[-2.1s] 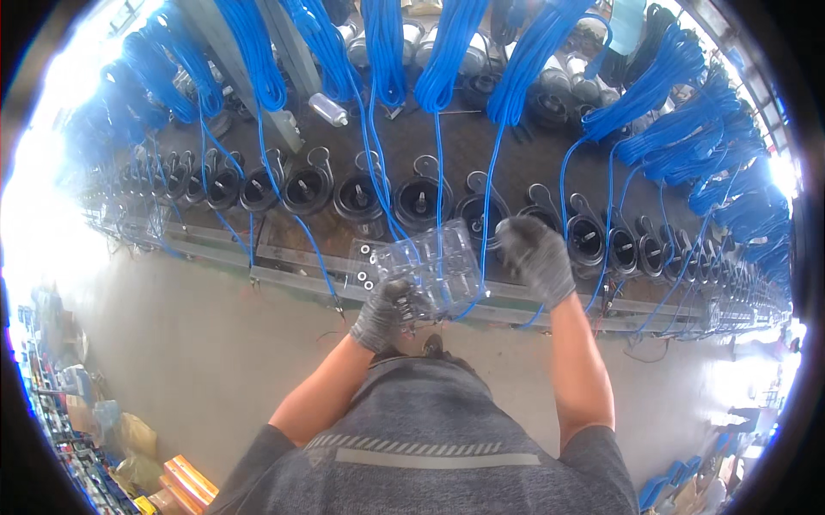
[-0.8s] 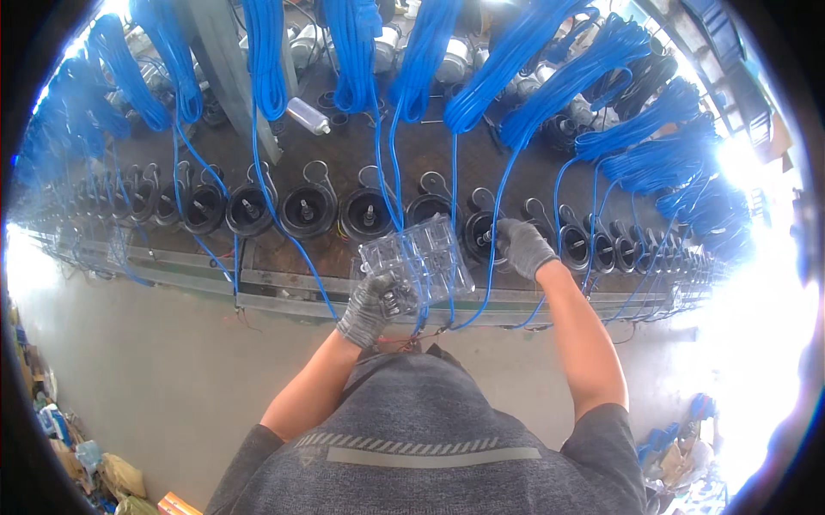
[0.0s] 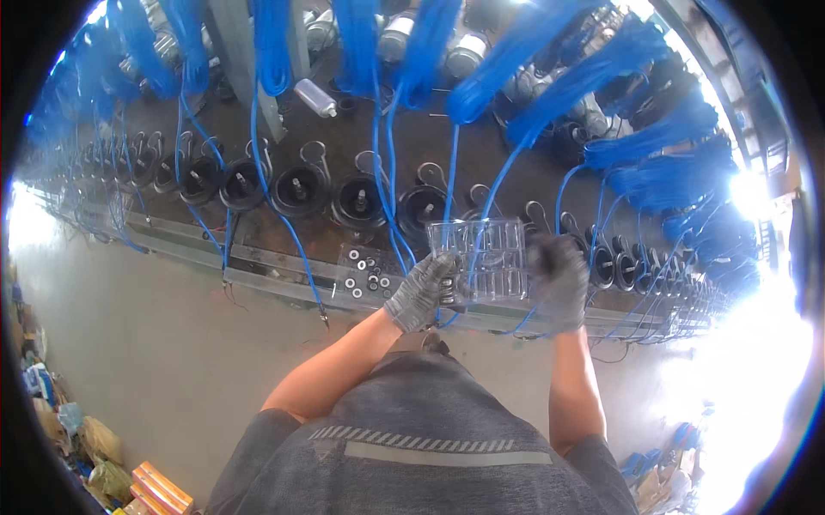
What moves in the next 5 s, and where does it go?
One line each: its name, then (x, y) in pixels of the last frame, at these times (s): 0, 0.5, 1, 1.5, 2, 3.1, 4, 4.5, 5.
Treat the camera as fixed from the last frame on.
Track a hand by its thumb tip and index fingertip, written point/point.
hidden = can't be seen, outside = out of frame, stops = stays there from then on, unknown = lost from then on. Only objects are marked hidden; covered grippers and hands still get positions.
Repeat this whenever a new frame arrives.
clear plastic compartment tray: (477, 260) (521, 277) (499, 302) (504, 311) (510, 312) (470, 300) (483, 303) stops
small metal spring seal: hidden (501, 291) (535, 246) (527, 246) hidden hidden hidden hidden hidden
left hand: (453, 256)/(462, 264) (493, 273)/(495, 277) (458, 297)/(462, 301) (468, 315)/(469, 311) (468, 308)/(469, 305) (431, 292)/(411, 274) (437, 426)/(432, 420) (473, 415)/(467, 408) (512, 418)/(499, 412)
right hand: (526, 255)/(529, 243) (495, 326)/(495, 298) (542, 242)/(534, 248) (531, 244)/(530, 239) (506, 248)/(506, 249) (556, 355)/(555, 347) (652, 357)/(649, 358) (659, 332)/(653, 334) (660, 338)/(661, 332)

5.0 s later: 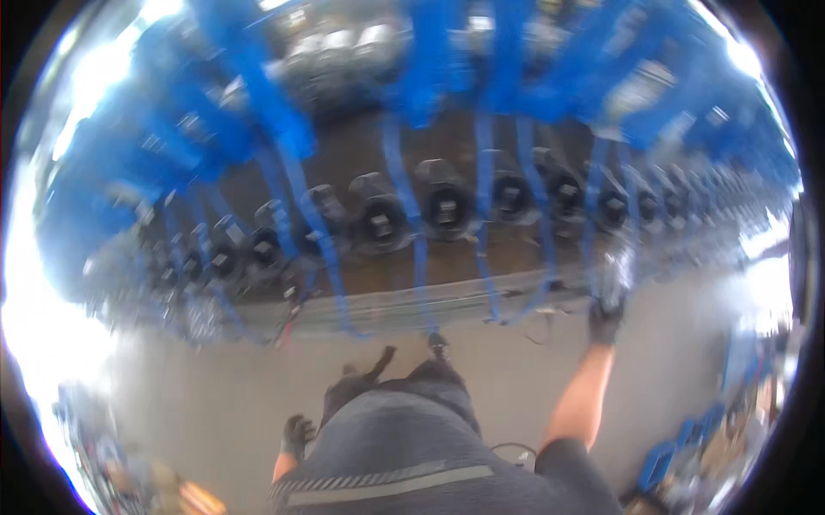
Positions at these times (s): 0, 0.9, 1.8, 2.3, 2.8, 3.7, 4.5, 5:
clear compartment tray of spring seals: (614, 270) (254, 316) (250, 307) (251, 313) (247, 317) (245, 316) (242, 311) (255, 310)
clear shallow plastic tray lid: (614, 269) (259, 314) (260, 303) (262, 309) (259, 313) (261, 313) (262, 308) (276, 307)
left hand: (299, 421)/(297, 413) (279, 330)/(300, 335) (268, 337)/(287, 328) (275, 330)/(284, 321) (274, 330)/(282, 319) (271, 320)/(277, 310) (265, 338)/(267, 321) (290, 351)/(296, 328)
right hand: (598, 300)/(601, 286) (291, 326)/(299, 319) (290, 346)/(295, 328) (284, 339)/(291, 325) (277, 330)/(277, 325) (264, 323)/(268, 316) (263, 314)/(268, 309) (272, 320)/(276, 313)

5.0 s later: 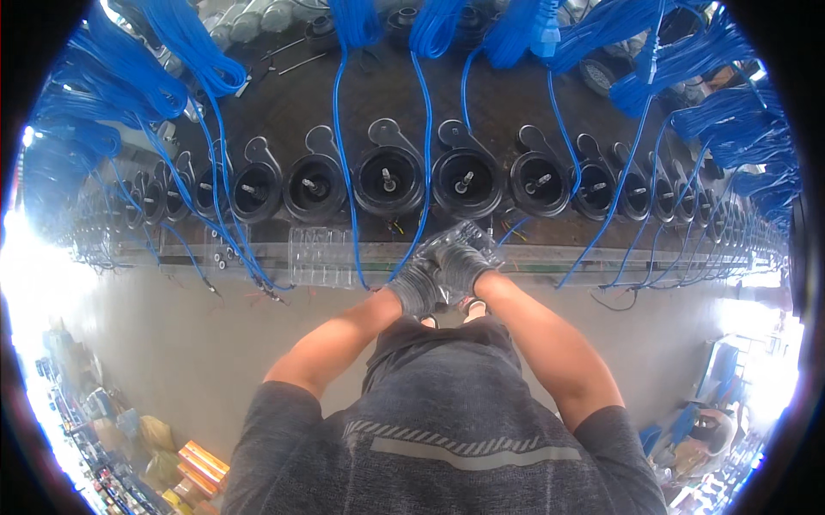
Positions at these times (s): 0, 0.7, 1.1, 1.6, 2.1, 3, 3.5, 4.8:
clear shallow plastic tray lid: (460, 254) (467, 260) (494, 256) (541, 252) (532, 248) (554, 244) stops
left hand: (455, 307)/(462, 279) (470, 290)/(474, 263) (465, 284)/(493, 255) (457, 290)/(485, 254) (463, 299)/(478, 262) (459, 261)/(449, 240) (471, 255)/(455, 234) (487, 259)/(473, 247)
right hand: (431, 269)/(429, 259) (460, 246)/(448, 232) (515, 233)/(509, 222) (573, 244)/(569, 238) (560, 235)/(558, 233) (475, 238)/(466, 233) (466, 236)/(463, 234) (540, 251)/(540, 242)

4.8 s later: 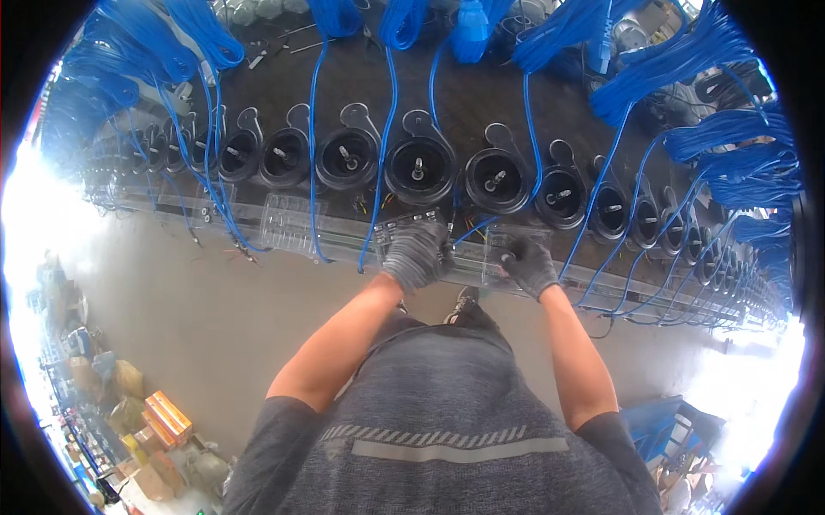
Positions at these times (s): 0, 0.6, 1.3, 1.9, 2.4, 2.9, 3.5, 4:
bunch of small white rings: hidden (527, 254) (527, 254) (527, 254) (527, 254) (521, 254) (510, 257) (508, 264)
left hand: (444, 252)/(434, 239) (422, 252)/(421, 238) (389, 243)/(390, 236) (389, 241)/(388, 235) (387, 252)/(388, 243) (392, 241)/(394, 241) (475, 267)/(478, 249) (379, 254)/(371, 239)
right hand: (505, 256)/(507, 248) (472, 270)/(469, 255) (409, 238)/(406, 233) (400, 243)/(391, 234) (421, 247)/(414, 235) (532, 273)/(532, 263) (518, 285)/(520, 274) (440, 241)/(445, 233)

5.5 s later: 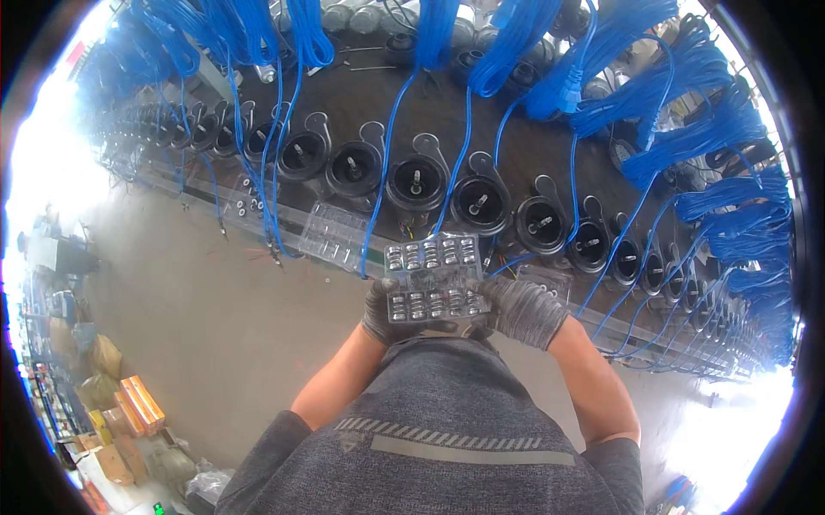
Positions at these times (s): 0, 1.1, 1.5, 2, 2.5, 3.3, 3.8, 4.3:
clear compartment tray of spring seals: (434, 279) (363, 255) (350, 263) (367, 256) (377, 250) (378, 255) (384, 254) (410, 265)
small metal spring seal: hidden hidden hidden hidden hidden hidden (421, 218) (453, 239)
left hand: (385, 280)/(440, 260) (322, 281)/(370, 239) (319, 287)/(360, 241) (331, 273)/(378, 234) (326, 254)/(381, 224) (324, 260)/(375, 231) (330, 249)/(393, 227) (362, 245)/(419, 229)
right hand: (473, 319)/(467, 288) (427, 187)/(426, 186) (430, 167)/(427, 175) (422, 172)/(424, 183) (428, 186)/(429, 180) (430, 187)/(425, 181) (426, 242)/(419, 215) (458, 255)/(457, 230)

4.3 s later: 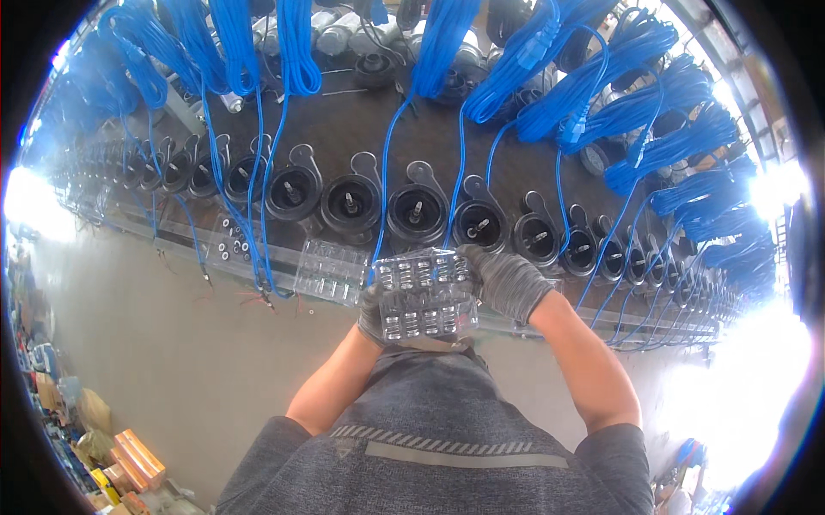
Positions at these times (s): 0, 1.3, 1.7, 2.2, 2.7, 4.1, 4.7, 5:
clear compartment tray of spring seals: (425, 296) (434, 302) (441, 299) (439, 289) (446, 292) (498, 321) (500, 319) (507, 316)
small metal spring seal: (460, 264) (485, 220) (482, 223) hidden hidden hidden hidden hidden
small metal spring seal: hidden hidden hidden hidden hidden (514, 281) (534, 231) (531, 233)
left hand: (375, 282)/(425, 258) (392, 288)/(434, 262) (399, 286)/(441, 263) (393, 280)/(431, 250) (389, 287)/(436, 256) (477, 320)/(500, 283) (472, 319)/(496, 293) (477, 313)/(502, 287)
right hand: (468, 279)/(462, 255) (487, 216)/(484, 226) (485, 221)/(486, 215) (481, 230)/(474, 222) (474, 228)/(470, 223) (518, 294)/(514, 272) (536, 230)/(532, 238) (535, 231)/(532, 231)

